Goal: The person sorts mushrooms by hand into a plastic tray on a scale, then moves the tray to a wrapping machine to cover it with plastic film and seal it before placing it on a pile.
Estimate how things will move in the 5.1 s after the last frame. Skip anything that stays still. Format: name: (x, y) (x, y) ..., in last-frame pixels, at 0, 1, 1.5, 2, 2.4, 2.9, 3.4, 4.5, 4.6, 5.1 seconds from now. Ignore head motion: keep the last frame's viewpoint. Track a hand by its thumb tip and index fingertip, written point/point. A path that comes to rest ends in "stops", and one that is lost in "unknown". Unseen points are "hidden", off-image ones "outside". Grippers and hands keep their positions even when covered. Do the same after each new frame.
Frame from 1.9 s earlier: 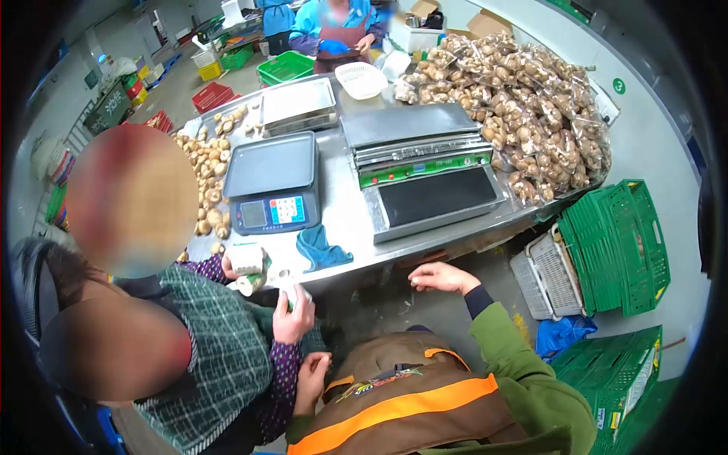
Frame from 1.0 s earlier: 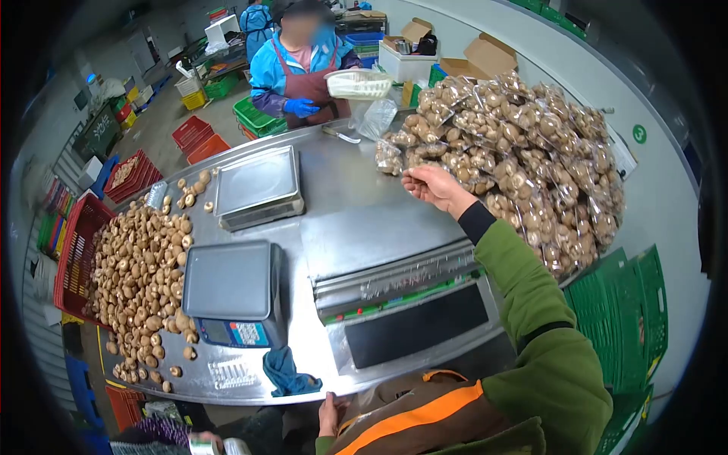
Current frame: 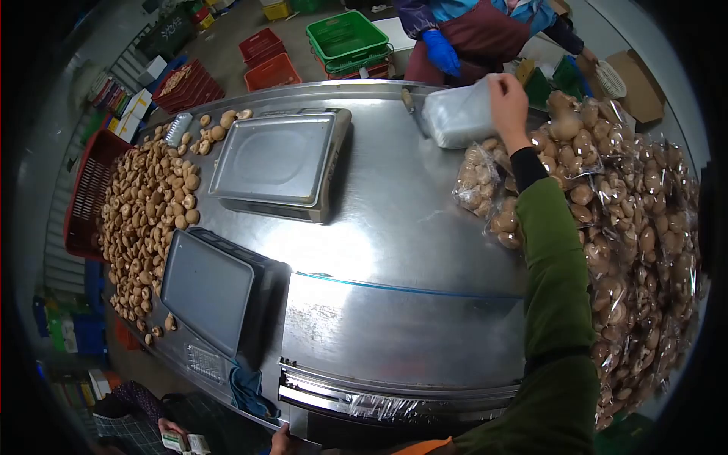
clear plastic bag: (460, 115) (356, 120) (357, 227) stops
stack of clear plastic trays: hidden hidden hidden (455, 114) (522, 142) (479, 353) outside (247, 433) (248, 433) (239, 425)
stack of clear plastic trays: (455, 119) (433, 127) (440, 112) (414, 134) stops
left hand: (288, 424)/(296, 425) (286, 423)/(295, 424) (284, 423)/(293, 422) (290, 419)/(298, 419) (289, 418)/(298, 419) (293, 417)/(303, 419) (194, 330)/(197, 323) (193, 360)/(189, 336) (191, 357)/(192, 333) (227, 355)/(231, 351)
right hand: (486, 80)/(489, 83) (432, 128)/(437, 140) (439, 123)/(440, 131) (468, 131)/(466, 122) (533, 155)/(527, 148) (531, 339)/(517, 322) (257, 454)/(261, 437) (243, 420)/(250, 407) (244, 420)/(251, 407) (255, 418)/(260, 408)

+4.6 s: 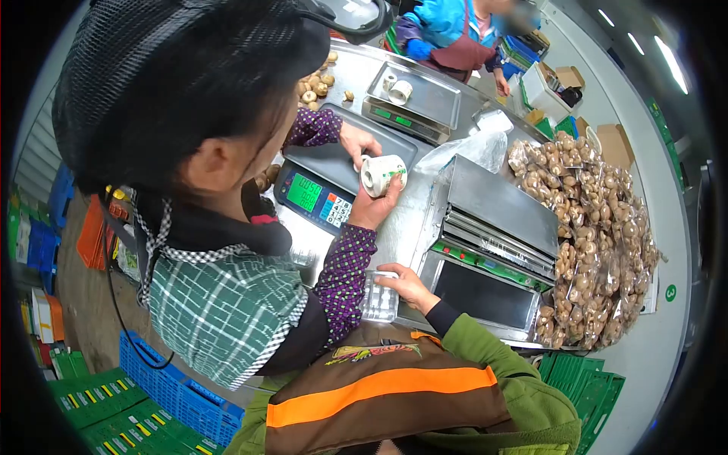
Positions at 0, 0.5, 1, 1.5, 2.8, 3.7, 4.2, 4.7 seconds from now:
stack of clear plastic trays: (379, 297) (365, 292) (336, 274) (311, 250) (286, 247) stops
clear plastic tray: hidden hidden hidden hidden (303, 230) (347, 257) (345, 234) (404, 231)
left hand: (393, 178)/(388, 164) (392, 200)/(402, 194) (406, 221)/(412, 212) (393, 211)/(397, 202) (297, 340)/(301, 337) (315, 317)/(319, 319) (319, 329)/(325, 332) (293, 302)/(293, 301)
right hand: (376, 281)/(376, 272) (378, 285)/(376, 279) (375, 278)/(370, 270) (355, 253)/(349, 251) (316, 246)/(321, 247) (368, 269)/(374, 274) (361, 259)/(364, 264) (406, 255)/(404, 260)

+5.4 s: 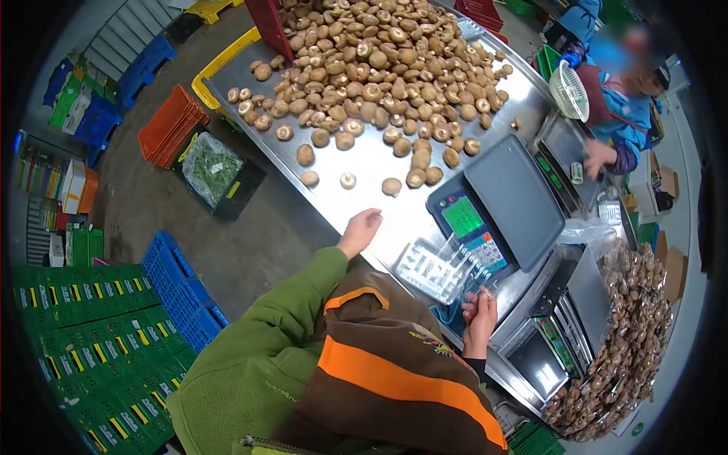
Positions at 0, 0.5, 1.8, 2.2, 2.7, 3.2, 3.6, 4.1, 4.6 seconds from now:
clear plastic tray: (464, 264) (421, 249) (365, 143) (364, 144) (460, 165) (520, 208) (469, 185) stops
blue digital scale with grey pan: (503, 210) (503, 210) (503, 210) (503, 210) (503, 210) (503, 210) (504, 208) (485, 195) (474, 185)
left hand: (379, 220)/(377, 214) (318, 176)/(304, 151) (348, 111)/(344, 112) (353, 122)/(348, 116) (471, 143)/(469, 133) (535, 204)/(540, 187) (486, 143)/(471, 153) (433, 138)/(438, 155) (418, 133)/(425, 145)
right hand: (486, 294)/(481, 289) (450, 233)/(447, 230) (393, 136)/(391, 133) (391, 147)/(388, 138) (483, 182)/(484, 173) (539, 237)/(549, 236) (558, 248)/(540, 245) (541, 217)/(522, 224) (533, 209)/(514, 212)

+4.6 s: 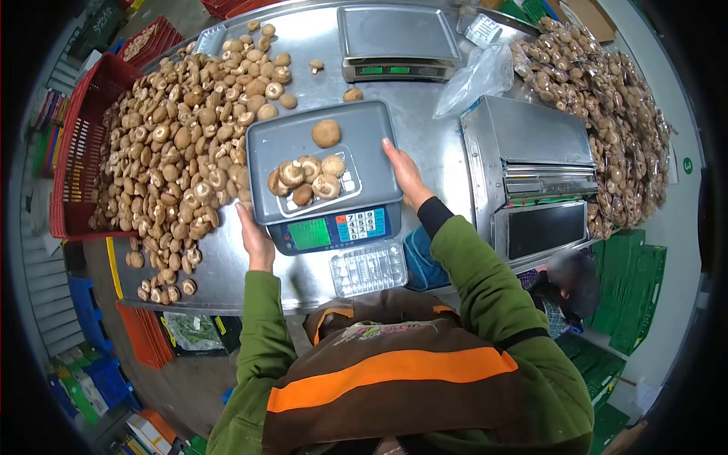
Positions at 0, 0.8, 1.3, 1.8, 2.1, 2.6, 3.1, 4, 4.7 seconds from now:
large brown mushroom: (326, 133) (326, 133) (326, 133) (326, 133) (326, 133) (325, 132) (290, 160) (292, 179) hidden
brown mushroom: (353, 96) (353, 96) (353, 96) (350, 96) (352, 93) (349, 113) (344, 142) (312, 166) (312, 163)
left hand: (236, 208)/(256, 198) (279, 263)/(286, 262) (244, 259)/(251, 257) (240, 262)/(247, 260) (241, 255)/(248, 253) (251, 224)/(247, 218) (281, 174)/(280, 160) (243, 191)/(241, 189) (296, 173)/(272, 167)
right hand: (390, 141)/(382, 152) (432, 252)/(435, 251) (383, 102)/(385, 97) (349, 97)/(351, 86) (346, 96)/(352, 85) (316, 137)/(316, 117) (345, 135)/(351, 128) (340, 150)/(345, 143) (327, 160)/(358, 147)

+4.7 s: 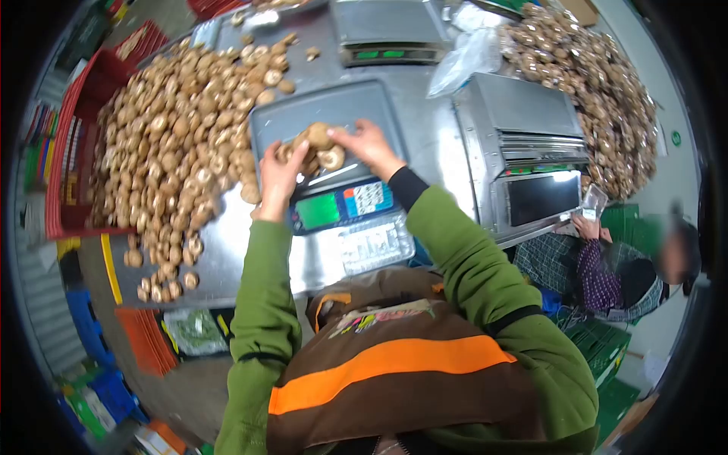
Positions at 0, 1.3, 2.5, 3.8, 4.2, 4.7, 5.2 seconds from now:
clear plastic tray: (315, 150) (424, 109) stops
clear plastic tray: hidden (381, 234) (224, 228) (266, 151) (332, 146) (325, 144) (325, 144)
brown mushroom: (320, 135) (447, 86) hidden hidden hidden hidden hidden
left hand: (305, 145)/(278, 144) (377, 92)/(371, 88) (175, 238)/(186, 224) (224, 153)/(217, 144) (301, 132)/(292, 121) (207, 177)/(214, 176) (252, 165)/(248, 160)
right hand: (333, 133)/(360, 123) (418, 209)/(426, 209) (241, 209)/(242, 211) (293, 147)/(295, 133) (363, 148)/(373, 129) (434, 163)/(435, 157) (387, 137)/(395, 133)

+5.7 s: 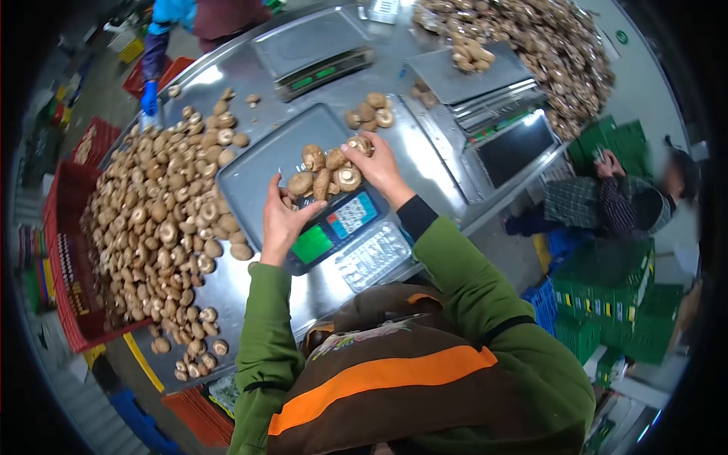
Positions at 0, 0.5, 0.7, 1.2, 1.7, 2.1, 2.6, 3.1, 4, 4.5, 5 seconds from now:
clear plastic tray: (328, 172) (416, 173) (415, 171) (407, 151) (402, 147) stops
clear plastic tray: hidden hidden hidden hidden hidden (369, 257) (369, 257) (370, 259) (287, 305) (287, 306) (262, 319)
brown mushroom with white underside: hidden hidden hidden hidden hidden hidden (257, 250) (257, 250) (254, 248) (209, 266) (203, 342)
left hand: (325, 206)/(281, 177) (416, 196)/(388, 166) (415, 194)/(395, 168) (404, 174)/(379, 156) (401, 170)/(373, 155) (399, 242)/(390, 233) (267, 293)/(268, 291) (215, 236)/(206, 229) (256, 252)/(246, 230) (214, 272)/(206, 262) (204, 346)/(200, 331)
right hand: (347, 149)/(365, 134) (432, 156)/(437, 154) (424, 156)/(431, 151) (420, 138)/(425, 137) (418, 135)/(424, 127) (410, 193)/(410, 181) (372, 195)/(375, 179) (397, 244)/(407, 242) (306, 275)/(305, 272) (300, 275)/(301, 273) (265, 290)/(267, 289)

